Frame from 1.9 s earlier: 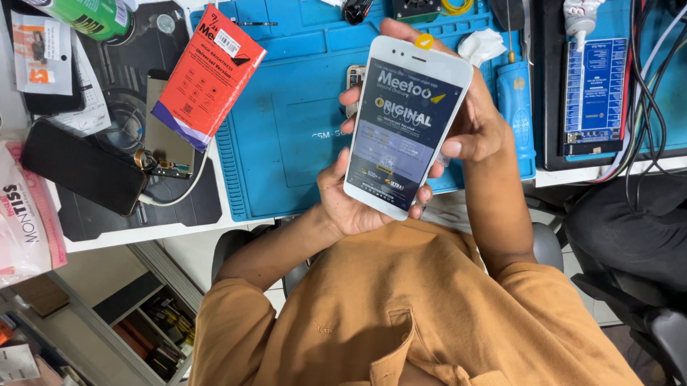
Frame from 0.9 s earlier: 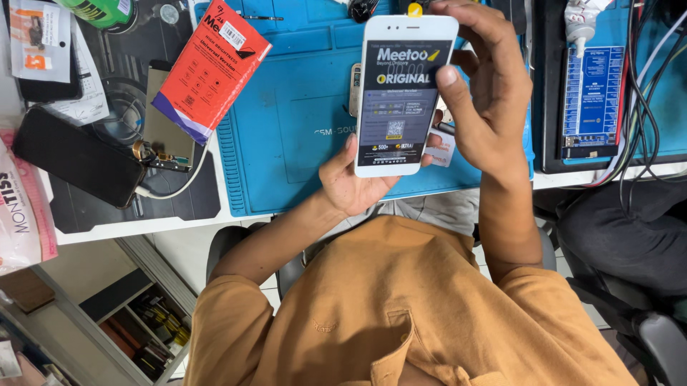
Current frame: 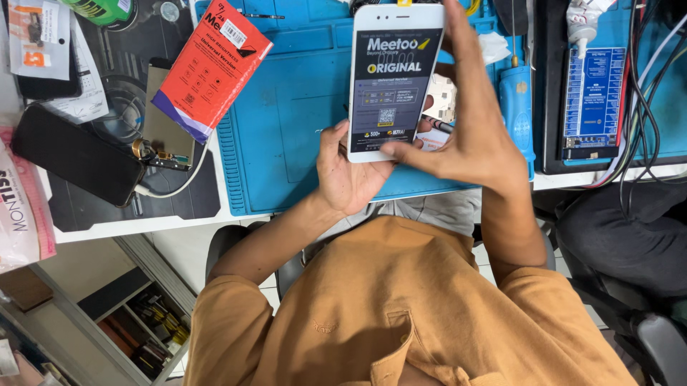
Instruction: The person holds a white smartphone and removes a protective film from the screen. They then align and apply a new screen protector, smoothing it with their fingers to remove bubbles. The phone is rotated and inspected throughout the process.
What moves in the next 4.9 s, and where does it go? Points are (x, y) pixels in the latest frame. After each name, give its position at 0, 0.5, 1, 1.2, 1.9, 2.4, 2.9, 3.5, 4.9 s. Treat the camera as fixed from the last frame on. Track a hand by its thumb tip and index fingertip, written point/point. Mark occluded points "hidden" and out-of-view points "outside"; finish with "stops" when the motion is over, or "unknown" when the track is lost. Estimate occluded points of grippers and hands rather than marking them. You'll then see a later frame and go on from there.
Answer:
left hand: (342, 120)/(397, 100) (343, 117)/(393, 96) (344, 117)/(401, 103) (348, 116)/(399, 95) (343, 114)/(396, 94) (344, 111)/(396, 85) (343, 114)/(393, 83) (348, 107)/(402, 81) (354, 107)/(406, 91)
right hand: (384, 141)/(455, 16) (395, 109)/(452, 14) (407, 93)/(452, 9) (381, 141)/(456, 16) (396, 84)/(438, 12) (384, 121)/(435, 11) (395, 109)/(432, 7) (400, 82)/outside (401, 89)/outside

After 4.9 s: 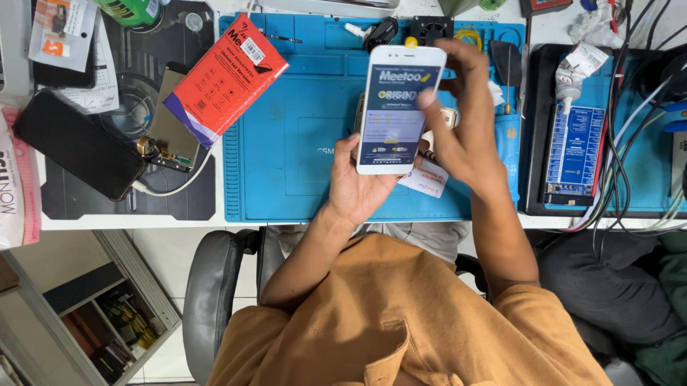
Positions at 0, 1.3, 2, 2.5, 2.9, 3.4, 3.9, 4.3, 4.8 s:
white smartphone with printed screen film: (396, 110) (393, 109) (394, 109) (395, 110) (391, 108) (390, 109) (407, 131) stops
left hand: (354, 129)/(402, 120) (351, 127)/(402, 118) (350, 128)/(394, 118) (350, 134)/(399, 116) (347, 128)/(398, 114) (346, 130)/(398, 121) (357, 134)/(421, 142) stops
right hand: (399, 118)/(440, 44) (413, 103)/(442, 41) (396, 138)/(446, 43) (393, 122)/(451, 43) (386, 148)/(451, 45) (425, 122)/(445, 44) (432, 158)/(465, 85) stops

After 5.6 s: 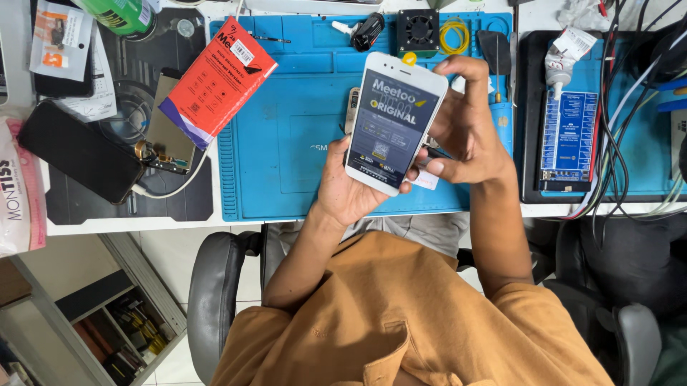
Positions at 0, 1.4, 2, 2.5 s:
white smartphone with printed screen film: (394, 123) (382, 106) stops
left hand: (344, 130)/(406, 132) (340, 131)/(385, 108) stops
right hand: (424, 165)/(447, 67) (386, 125)/(429, 45) (384, 126)/(427, 42) (382, 138)/(428, 47)

